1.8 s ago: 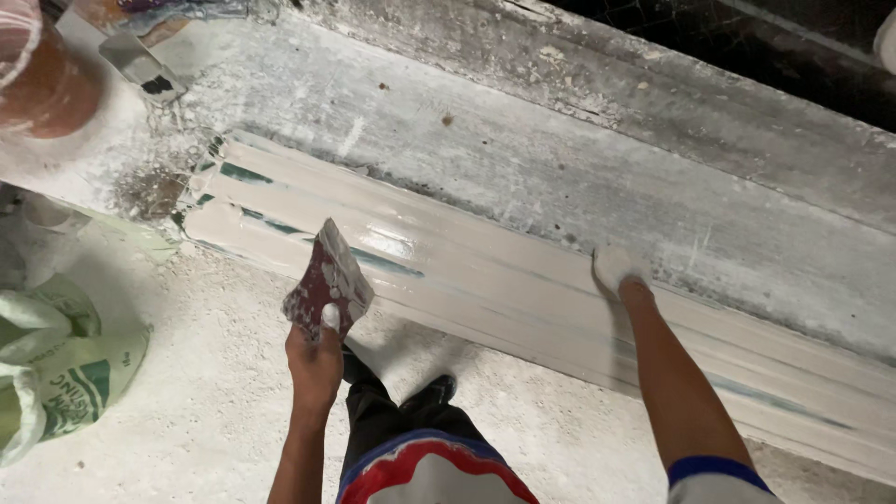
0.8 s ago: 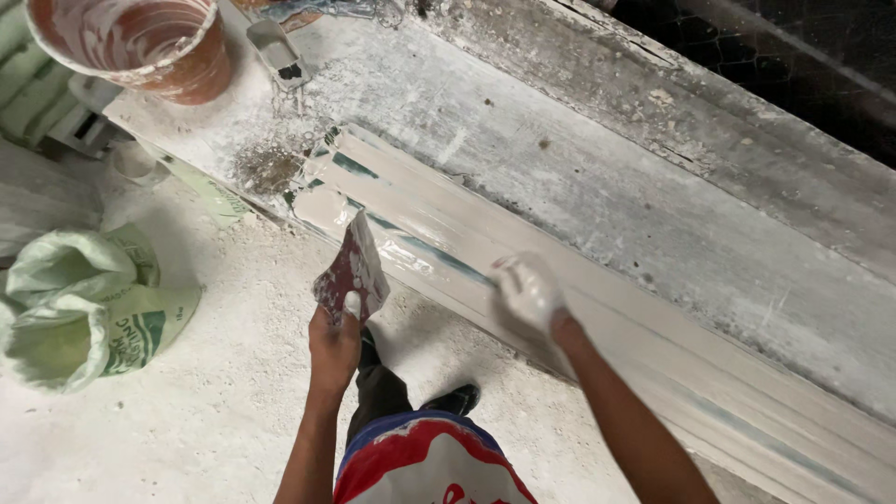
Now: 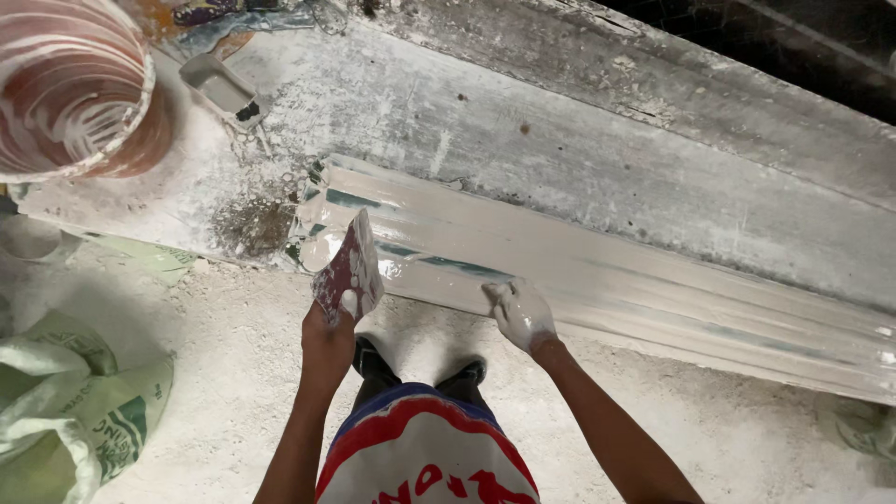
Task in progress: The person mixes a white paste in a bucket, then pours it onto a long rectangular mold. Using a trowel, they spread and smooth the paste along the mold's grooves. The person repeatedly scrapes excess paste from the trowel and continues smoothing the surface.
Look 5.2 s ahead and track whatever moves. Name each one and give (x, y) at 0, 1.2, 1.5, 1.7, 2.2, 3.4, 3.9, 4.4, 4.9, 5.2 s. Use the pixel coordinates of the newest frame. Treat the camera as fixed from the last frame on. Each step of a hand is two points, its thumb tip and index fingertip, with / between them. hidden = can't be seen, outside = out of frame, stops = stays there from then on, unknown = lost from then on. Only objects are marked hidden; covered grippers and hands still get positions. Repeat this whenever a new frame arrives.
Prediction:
maroon plaster scraper: (351, 270) (440, 306) (374, 279) (284, 268) (268, 245) (348, 243) (309, 215) (239, 287) (248, 257) (277, 279)
left hand: (351, 299)/(352, 287) (411, 342)/(426, 325) (365, 323)/(361, 297) (297, 312)/(281, 288) (270, 273)/(260, 250) (373, 270)/(350, 241) (317, 244)/(311, 228) (232, 304)/(247, 287) (240, 297)/(246, 267) (279, 303)/(286, 276)
right hand: (500, 307)/(494, 289) (460, 259)/(436, 268) (420, 267)/(412, 260) (369, 258)/(355, 226) (336, 241)/(331, 233) (373, 272)/(356, 254) (355, 263)/(353, 252) (311, 237)/(297, 216) (308, 197)/(309, 193) (347, 186)/(347, 187)

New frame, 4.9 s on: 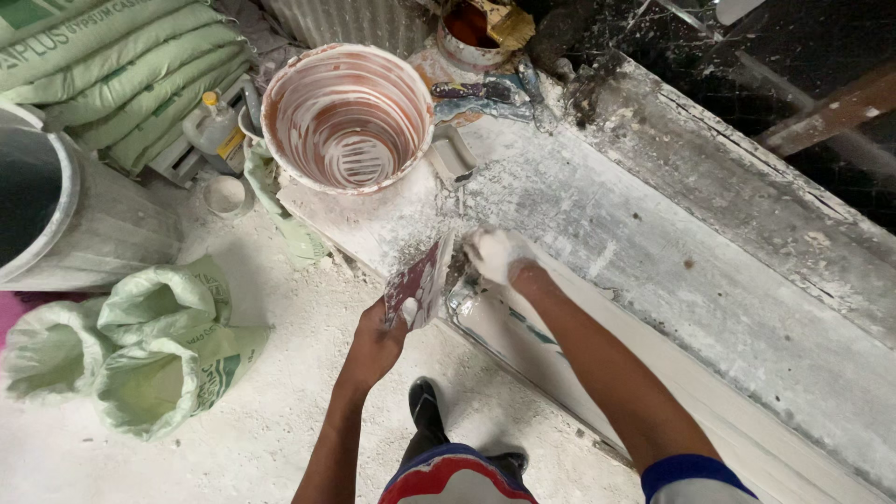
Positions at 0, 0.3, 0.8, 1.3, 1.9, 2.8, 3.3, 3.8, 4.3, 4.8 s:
maroon plaster scraper: (420, 284) (430, 309) (491, 306) (491, 309) (496, 317) (506, 318) (502, 307) (530, 340) (620, 399) outside
left hand: (402, 313)/(415, 291) (427, 329)/(436, 309) (513, 322)/(499, 300) (519, 321)/(495, 290) (526, 332)/(499, 304) (539, 337)/(511, 304) (537, 313)/(507, 280) (572, 351)/(534, 318) (680, 425)/(632, 390) outside
right hand: (467, 250)/(467, 246) (500, 251)/(498, 252) (513, 329)/(508, 317) (495, 329)/(495, 313) (502, 324)/(496, 307) (494, 329)/(492, 307) (489, 339)/(487, 317) (513, 370)/(507, 351) (609, 422)/(592, 401) outside/(802, 499)

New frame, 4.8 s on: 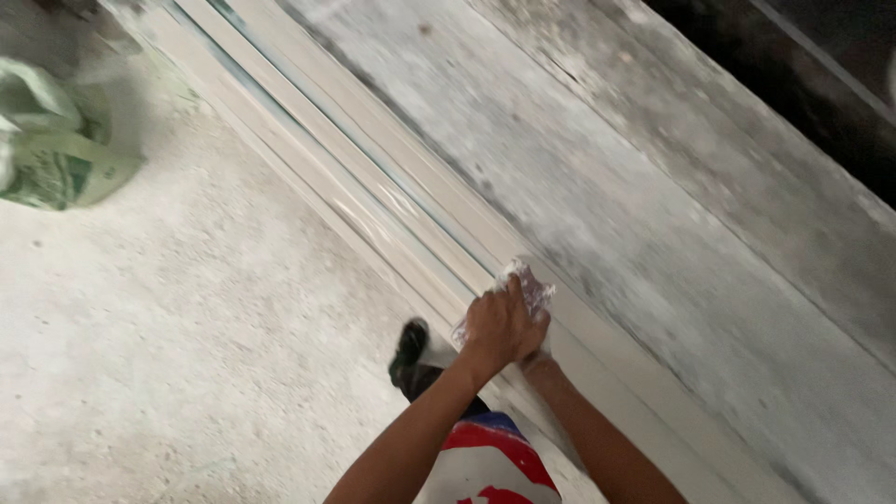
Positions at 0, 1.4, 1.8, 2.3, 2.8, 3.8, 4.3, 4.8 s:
maroon plaster scraper: (508, 298) outside outside outside outside outside (209, 311) (79, 81)
left hand: (544, 314)/(506, 275) outside outside outside outside outside (179, 324)/(191, 304) (46, 80)/(73, 79)
right hand: (517, 306)/(497, 282) outside outside outside outside (556, 321)/(552, 318) (385, 110)/(387, 142) outside/(265, 11)

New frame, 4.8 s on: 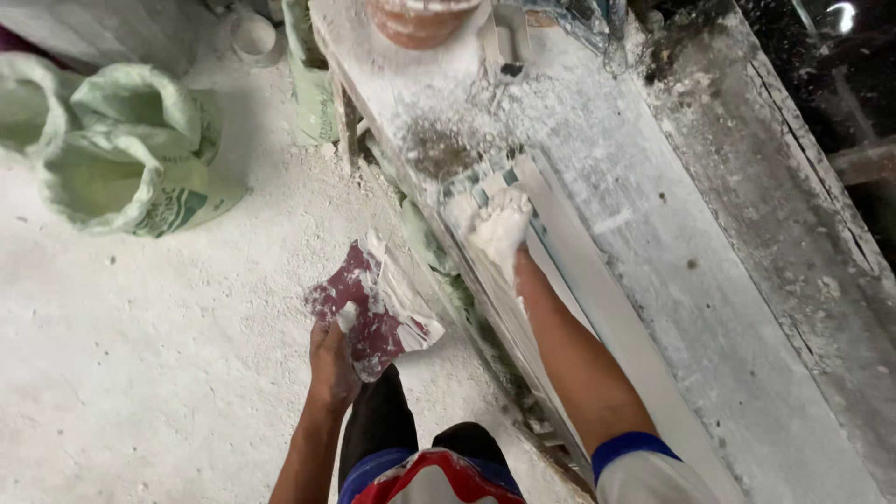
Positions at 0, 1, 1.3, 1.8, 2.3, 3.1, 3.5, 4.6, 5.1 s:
maroon plaster scraper: (372, 308) (428, 225) (426, 225) (427, 231) (468, 302) outside outside outside outside
left hand: (351, 310)/(362, 297) (437, 245)/(437, 198) (446, 233)/(437, 198) (447, 242)/(437, 198) (487, 334)/(473, 277) outside outside outside outside
right hand: (512, 193)/(505, 210) (460, 235)/(449, 219) (447, 247)/(442, 227) (419, 270)/(426, 250) (482, 313)/(465, 286) outside/(572, 481) outside outside outside

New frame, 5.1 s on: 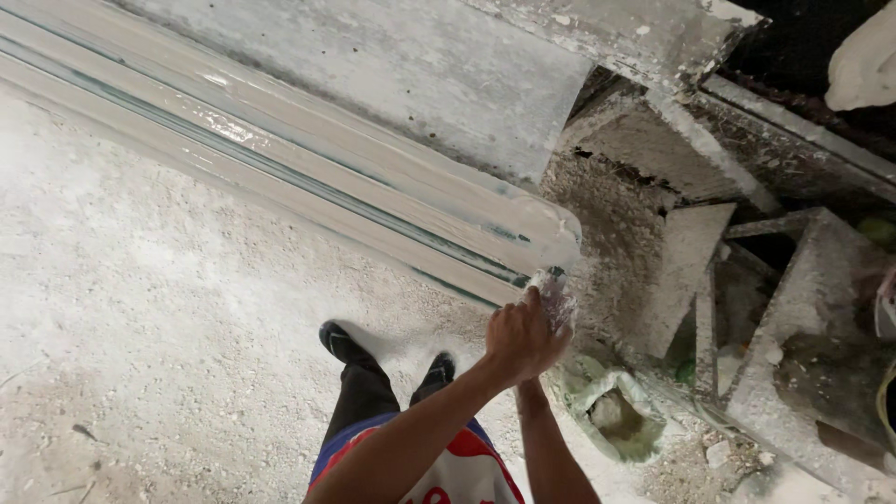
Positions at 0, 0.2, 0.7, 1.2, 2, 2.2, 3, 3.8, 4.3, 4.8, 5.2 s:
maroon plaster scraper: (549, 302) (563, 312) (546, 301) (295, 258) outside outside outside outside outside outside outside
left hand: (568, 326)/(530, 287) (584, 332)/(550, 298) (558, 305)/(563, 269) (247, 243)/(300, 240) outside outside outside outside outside outside outside
right hand: (538, 314)/(518, 301) (548, 319)/(529, 312) (584, 265)/(588, 247) (522, 222)/(529, 186) (223, 110)/(210, 66) (97, 51)/(83, 5) outside outside outside outside outside

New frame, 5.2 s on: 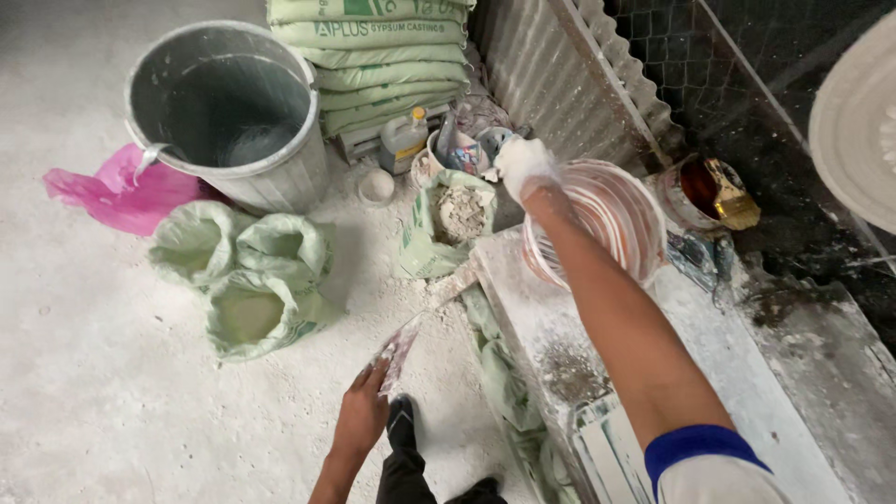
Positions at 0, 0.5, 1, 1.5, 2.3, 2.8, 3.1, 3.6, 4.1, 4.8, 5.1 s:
maroon plaster scraper: (398, 354) (426, 352) (682, 420) (668, 423) (660, 425) (666, 434) outside outside outside outside outside
left hand: (377, 398)/(382, 359) (425, 377)/(429, 350) (640, 456)/(651, 422) (668, 459)/(657, 424) (692, 473)/(658, 434) (696, 486)/(662, 432) outside outside outside outside outside
right hand: (506, 160)/(509, 162) (641, 229)/(644, 221) (717, 442)/(715, 455) (650, 447)/(634, 438) (650, 452)/(634, 425) (648, 463)/(629, 435) outside outside outside outside outside

